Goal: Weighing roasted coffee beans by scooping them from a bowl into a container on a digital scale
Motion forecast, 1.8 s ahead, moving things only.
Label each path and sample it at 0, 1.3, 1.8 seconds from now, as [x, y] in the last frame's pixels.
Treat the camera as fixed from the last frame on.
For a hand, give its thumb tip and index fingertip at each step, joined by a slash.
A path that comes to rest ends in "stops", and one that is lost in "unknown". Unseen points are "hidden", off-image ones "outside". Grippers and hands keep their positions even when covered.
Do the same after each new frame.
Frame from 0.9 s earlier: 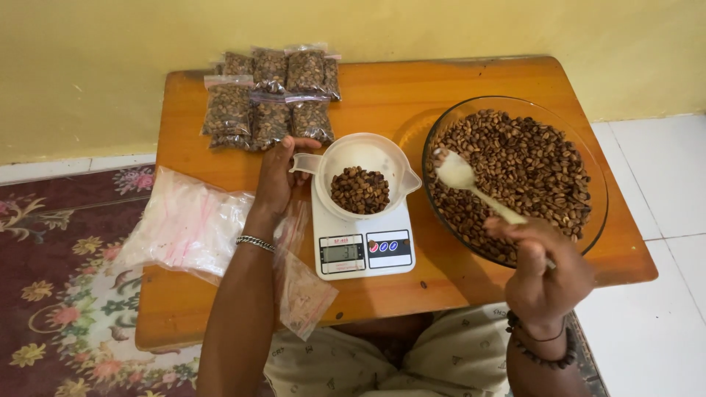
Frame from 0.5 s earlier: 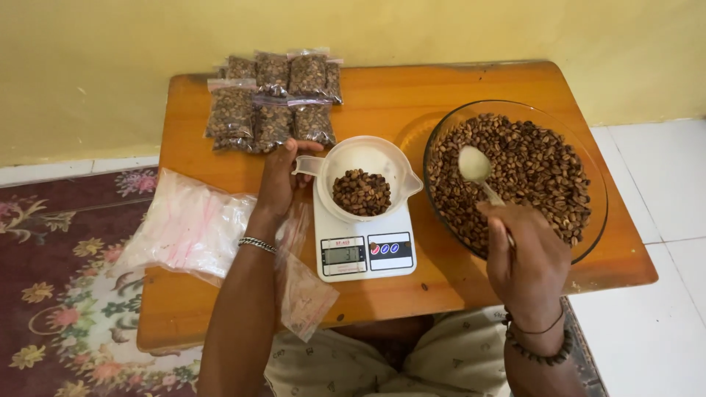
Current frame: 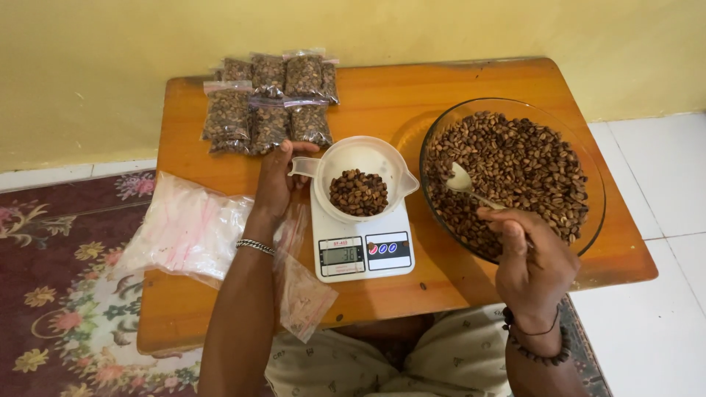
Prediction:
pale plastic spoon: [474, 194] [453, 192] [432, 196]
right hand: [513, 218]/[490, 216] [485, 209]/[469, 201] [453, 251]/[445, 245]

